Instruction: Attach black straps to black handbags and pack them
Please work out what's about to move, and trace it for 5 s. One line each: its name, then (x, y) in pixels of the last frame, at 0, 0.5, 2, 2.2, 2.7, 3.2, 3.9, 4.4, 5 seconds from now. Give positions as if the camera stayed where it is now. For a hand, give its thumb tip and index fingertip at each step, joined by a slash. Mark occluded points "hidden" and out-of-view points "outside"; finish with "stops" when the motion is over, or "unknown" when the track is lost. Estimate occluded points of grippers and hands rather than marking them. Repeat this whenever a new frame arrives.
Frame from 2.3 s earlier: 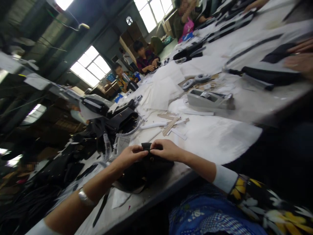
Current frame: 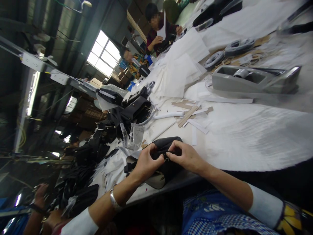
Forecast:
black handbag with gold clasp: (160, 164) (163, 161) (154, 172) stops
black strap with plastic sleeve: hidden hidden (70, 174) (52, 176) (26, 181) (50, 184) (118, 165) (111, 166) (92, 150)
left hand: (164, 155)/(164, 149) (155, 150)/(154, 142) outside outside outside (117, 179)/(120, 179) (101, 180)/(103, 173) (95, 180)/(99, 168) (111, 160)/(110, 153)
right hand: (168, 153)/(171, 153) (169, 148)/(170, 146) (26, 195)/(54, 184) (43, 197)/(72, 182) (19, 187)/(37, 166) (38, 190)/(65, 181) (107, 175)/(123, 168) (106, 169)/(120, 165) (77, 159)/(85, 156)

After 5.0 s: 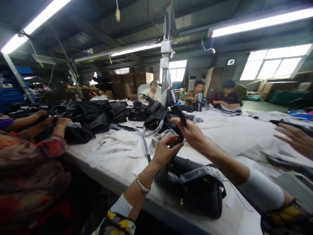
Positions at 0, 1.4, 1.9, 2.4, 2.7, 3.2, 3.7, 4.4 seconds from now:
black strap with plastic sleeve: (182, 125) (200, 146) (217, 149) (217, 135) (212, 152) (192, 153) (186, 154) (180, 154)
left hand: (183, 144)/(181, 137) (190, 148)/(186, 148) (189, 150)/(187, 149) (189, 156)/(189, 145) (183, 151)/(180, 143) (189, 156)/(185, 147) (182, 159)/(180, 147) (179, 158)/(177, 151)
right hand: (177, 121)/(171, 122) (196, 146)/(189, 144) (191, 149)/(190, 147) (250, 126)/(247, 120) (226, 136)/(224, 142) (190, 153)/(191, 152) (185, 159)/(181, 152) (179, 152)/(182, 155)

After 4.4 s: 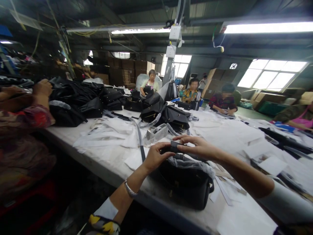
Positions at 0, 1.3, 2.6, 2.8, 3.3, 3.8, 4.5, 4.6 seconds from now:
black strap with plastic sleeve: (177, 149) (172, 153) (171, 158) (170, 156) (171, 155) (169, 157) (169, 157) (168, 154)
left hand: (175, 154)/(174, 146) (176, 157)/(173, 149) (173, 161)/(172, 153) (171, 159)/(170, 151) (169, 158)/(168, 150) (170, 160)/(169, 151) (171, 161)/(169, 152) (167, 158)/(167, 149)
right hand: (178, 147)/(180, 151) (176, 150)/(179, 156) (172, 154)/(177, 162) (172, 152)/(176, 159) (174, 149)/(177, 152) (171, 155)/(174, 156) (172, 154)/(170, 149) (169, 154)/(167, 148)

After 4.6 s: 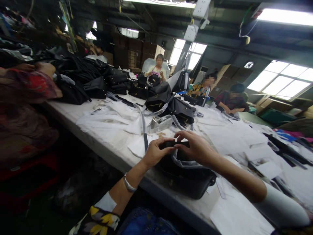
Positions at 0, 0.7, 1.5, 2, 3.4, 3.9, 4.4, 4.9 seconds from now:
black handbag with gold clasp: (185, 176) (185, 176) (185, 176) (185, 176) (193, 171) (192, 173) (191, 173) (190, 173)
black strap with plastic sleeve: (176, 145) (179, 140) (187, 136) (202, 137) (181, 139) (194, 150) (192, 152) (190, 153)
left hand: (175, 150)/(175, 140) (149, 134)/(145, 132) (154, 137)/(155, 132) (208, 139)/(192, 142) (171, 167)/(171, 164) (175, 164)/(174, 162) (174, 166)/(171, 160) (174, 166)/(174, 162)
right hand: (177, 146)/(175, 139) (185, 145)/(182, 140) (199, 142)/(183, 125) (202, 141)/(194, 128) (175, 170)/(172, 160) (175, 165)/(175, 163) (176, 167)/(175, 164) (175, 170)/(175, 164)

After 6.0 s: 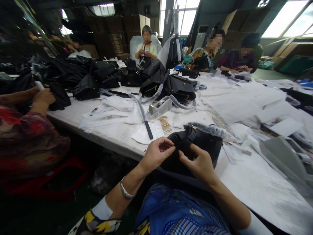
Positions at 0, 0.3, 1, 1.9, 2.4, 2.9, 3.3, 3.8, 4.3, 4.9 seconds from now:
black handbag with gold clasp: (193, 151) (194, 152) (193, 151) (206, 150) (232, 168) (245, 175) (244, 177) (245, 175) (242, 169) (250, 171)
black strap with plastic sleeve: (192, 132) (192, 134) (192, 133) (188, 122) (211, 111) (215, 119) (219, 119) (234, 129) (225, 117) (230, 115)
left hand: (176, 148)/(173, 146) (176, 149)/(173, 147) (178, 149)/(175, 148) (192, 111)/(190, 126) (213, 112)/(211, 124) (209, 125)/(206, 126) (200, 125)/(197, 122) (224, 137)/(213, 117) (233, 101)/(217, 110) (239, 107)/(229, 126)
right hand: (180, 152)/(178, 148) (180, 154)/(178, 147) (181, 152)/(178, 146) (178, 158)/(176, 135) (235, 112)/(221, 111) (234, 110)/(227, 111) (253, 119)/(245, 120) (242, 131)/(223, 116) (206, 138)/(187, 129) (212, 137)/(191, 134)

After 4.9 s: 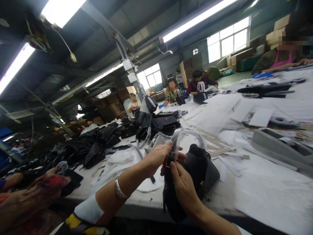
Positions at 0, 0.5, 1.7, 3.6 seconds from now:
black handbag with gold studs: (166, 123) (166, 123) (166, 123) (187, 106)
left hand: (173, 138)/(183, 148) (169, 145)/(178, 148) (168, 171)/(171, 167) (148, 163)/(154, 164)
right hand: (171, 163)/(162, 166) (165, 176)/(161, 172) (197, 148)/(198, 142) (160, 87)/(165, 98)

